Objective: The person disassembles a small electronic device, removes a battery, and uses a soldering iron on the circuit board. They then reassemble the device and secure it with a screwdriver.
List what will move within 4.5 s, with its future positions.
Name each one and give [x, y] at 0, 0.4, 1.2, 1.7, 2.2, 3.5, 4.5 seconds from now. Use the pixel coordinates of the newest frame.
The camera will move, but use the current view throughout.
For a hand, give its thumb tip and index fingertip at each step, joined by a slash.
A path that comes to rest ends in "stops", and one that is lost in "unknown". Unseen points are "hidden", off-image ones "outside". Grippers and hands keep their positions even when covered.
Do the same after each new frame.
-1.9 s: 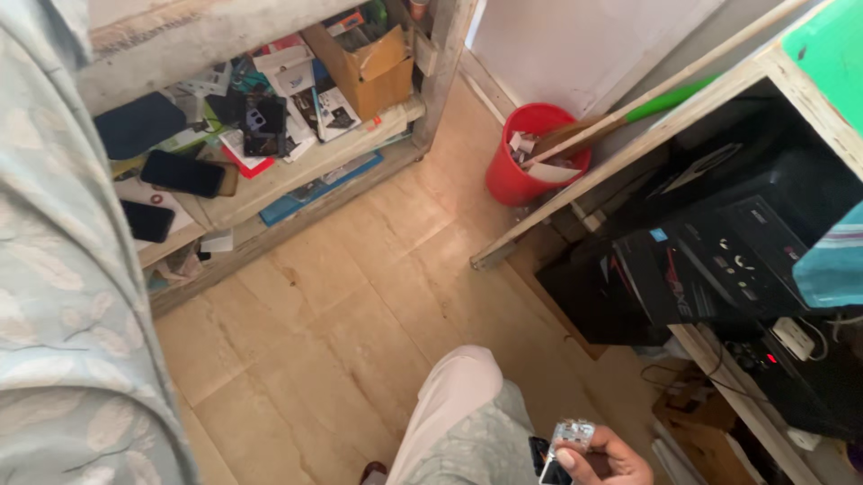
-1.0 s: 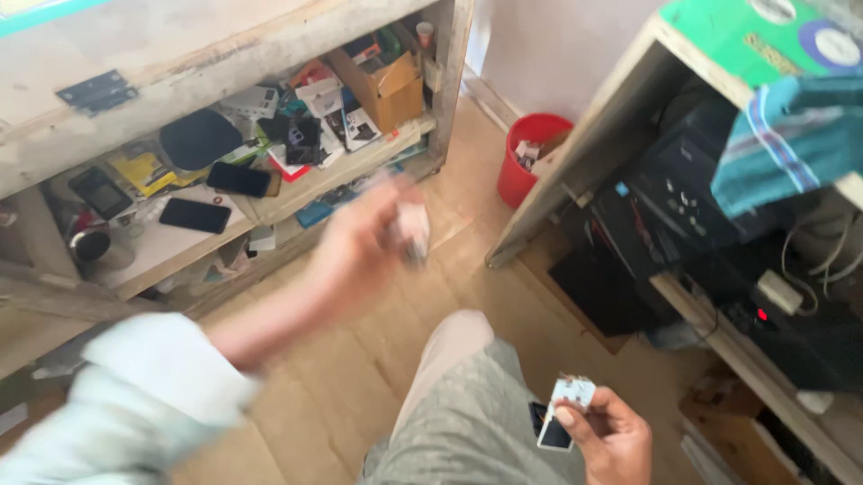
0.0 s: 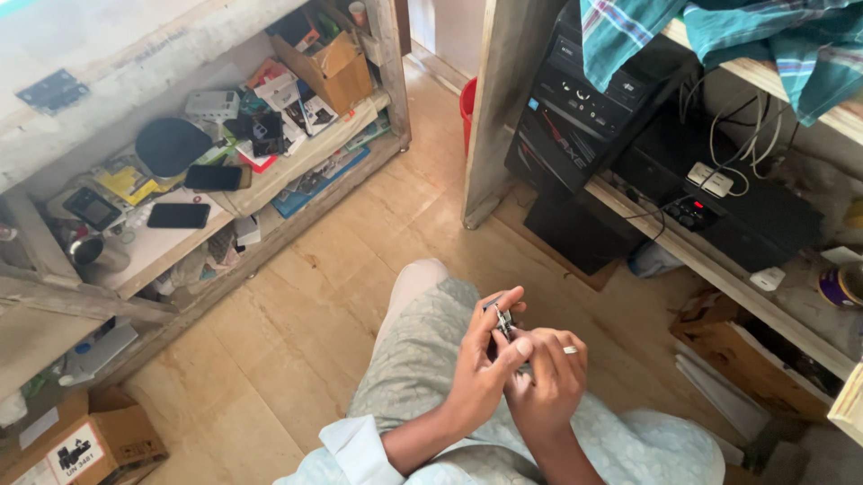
phone circuit board with screen: [506, 327] [486, 331] [486, 360] [479, 346] [488, 354] [499, 343] [531, 345]
flat phone battery: hidden hidden [513, 337] [554, 345] [551, 357] [498, 363] hidden
left hand: [521, 344]/[519, 293] [473, 325]/[501, 290] [470, 326]/[525, 317] [470, 317]/[519, 305] [480, 318]/[518, 320] [493, 362]/[522, 313] [496, 341]/[509, 311]
right hand: [503, 340]/[515, 334] [476, 346]/[484, 329] [504, 347]/[524, 328] [555, 355]/[570, 345] [560, 358]/[569, 335] [518, 369]/[545, 347] [540, 357]/[547, 353]

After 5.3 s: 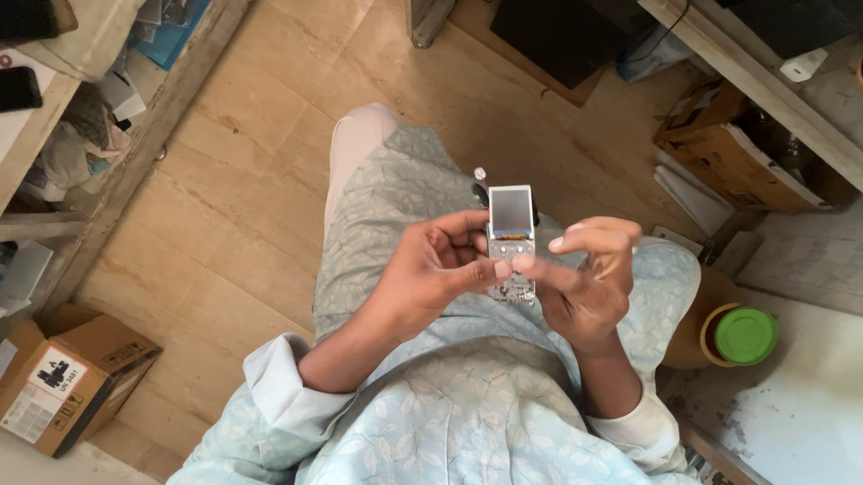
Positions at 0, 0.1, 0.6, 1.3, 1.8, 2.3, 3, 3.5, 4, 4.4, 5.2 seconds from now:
phone circuit board with screen: [511, 241] [510, 236] [512, 230] [512, 232] [509, 234] [487, 232] [436, 231] [425, 228] [421, 215] [414, 207] [399, 202]
left hand: [503, 265]/[510, 223] [506, 263]/[509, 216] [507, 259]/[515, 222] [512, 259]/[520, 218] [505, 261]/[514, 217] [487, 261]/[491, 230] [435, 261]/[438, 219] [421, 260]/[422, 210] [416, 244]/[415, 200] [410, 234]/[409, 191] [393, 229]/[393, 193]
right hand: [525, 264]/[520, 267] [546, 247]/[554, 228] [533, 260]/[525, 252] [538, 257]/[531, 256] [532, 257]/[528, 257] [512, 253]/[507, 257] [462, 248]/[462, 250] [455, 245]/[453, 245] [449, 232]/[449, 235] [441, 224]/[442, 225] [430, 217]/[429, 221]

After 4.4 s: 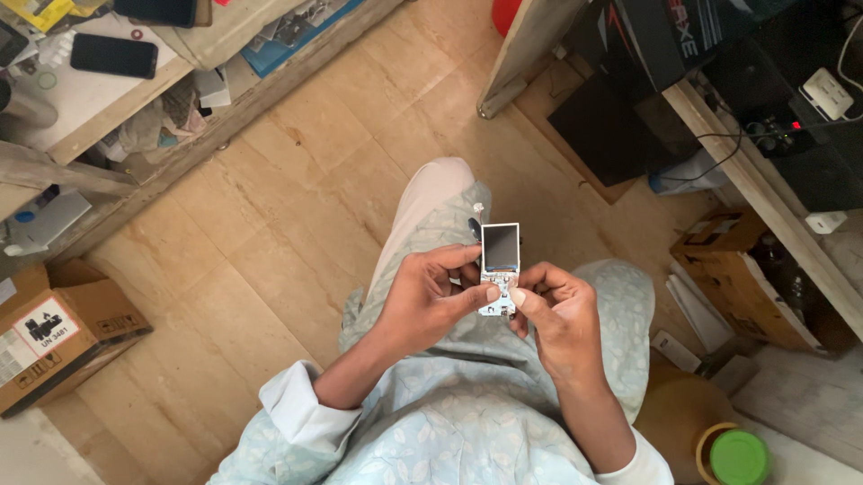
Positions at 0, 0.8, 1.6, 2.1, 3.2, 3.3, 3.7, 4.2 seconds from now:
phone circuit board with screen: [499, 269] [491, 263] [488, 264] [482, 265] stops
left hand: [494, 292]/[500, 255] [486, 285]/[491, 255] [480, 289]/[485, 257] [475, 288]/[481, 259] stops
right hand: [518, 290]/[514, 290] [512, 282]/[506, 284] [511, 287]/[504, 283] [504, 287]/[499, 283] [501, 283]/[498, 284] stops

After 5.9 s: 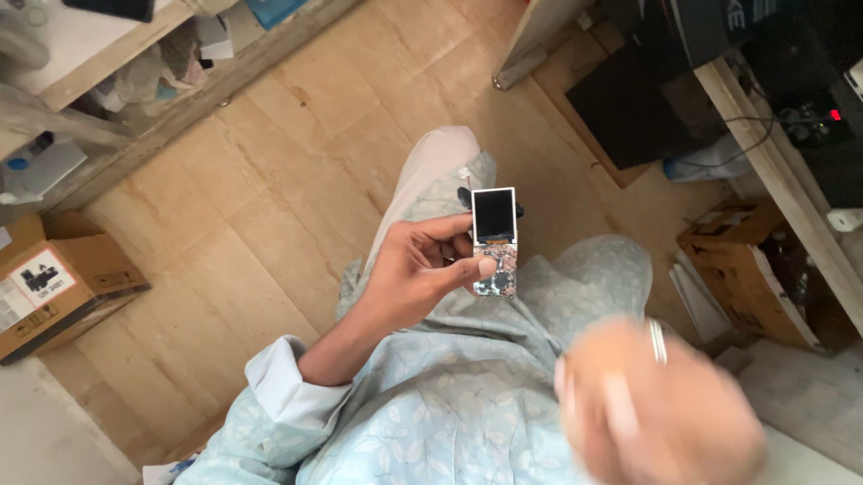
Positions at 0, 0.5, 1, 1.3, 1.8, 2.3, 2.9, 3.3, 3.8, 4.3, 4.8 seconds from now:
phone circuit board with screen: [495, 241] [496, 243] [498, 249] [503, 254] [512, 262] [512, 260] [515, 262] [516, 263] [513, 257] [511, 253] [507, 247]
left hand: [489, 267]/[499, 222] [491, 269]/[503, 225] [492, 275]/[500, 234] [496, 281]/[501, 246] [500, 289]/[505, 249] [504, 284]/[510, 245] [504, 287]/[516, 240] [505, 288]/[518, 242] [500, 284]/[512, 236] [498, 280]/[505, 231] [496, 274]/[504, 229]

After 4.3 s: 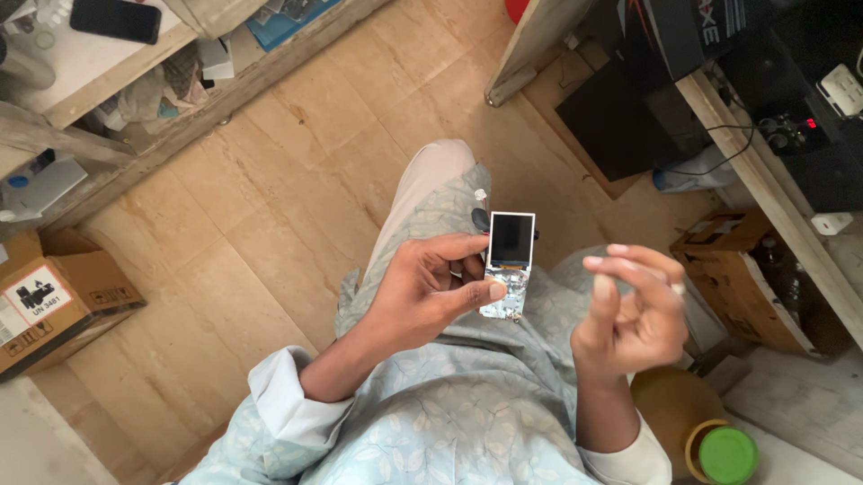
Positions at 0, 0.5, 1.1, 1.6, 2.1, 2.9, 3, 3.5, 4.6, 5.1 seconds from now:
phone circuit board with screen: [508, 265] [504, 260] [499, 257] [489, 246] [488, 247] [511, 247] [507, 252] [536, 284] [556, 300] [566, 298]
flat phone battery: hidden hidden hidden hidden hidden [572, 265] [629, 297] outside hidden hidden
left hand: [497, 292]/[502, 245] [494, 286]/[501, 244] [491, 283]/[498, 239] [485, 269]/[493, 230] [484, 272]/[494, 231] [506, 269]/[518, 232] [503, 273]/[514, 232] [530, 303]/[544, 266] [549, 319]/[559, 279] [531, 290]/[543, 303]
right hand: [597, 277]/[607, 263] [561, 268]/[556, 257] [519, 284]/[514, 266] [508, 270]/[500, 257] [507, 270]/[497, 259] [584, 287]/[580, 277] [643, 328]/[650, 320] outside [585, 344]/[623, 337] [581, 319]/[600, 313]

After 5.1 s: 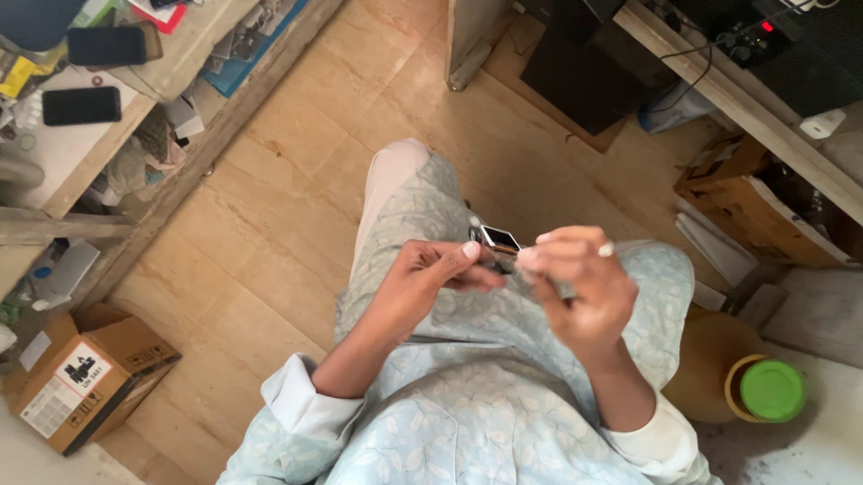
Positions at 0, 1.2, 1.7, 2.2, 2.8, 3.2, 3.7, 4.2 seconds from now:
phone circuit board with screen: [504, 251] [496, 235] [496, 226] [490, 222] [486, 221] stops
left hand: [473, 252]/[494, 263] [480, 227]/[484, 217] [475, 219]/[479, 206] [473, 215]/[472, 203] [469, 210]/[471, 196] stops
right hand: [519, 267]/[530, 257] [516, 267]/[523, 249] [519, 263]/[536, 243] [511, 260]/[525, 231] [507, 253]/[511, 229] [515, 245]/[525, 221] [511, 245]/[511, 231] [493, 254]/[502, 233]

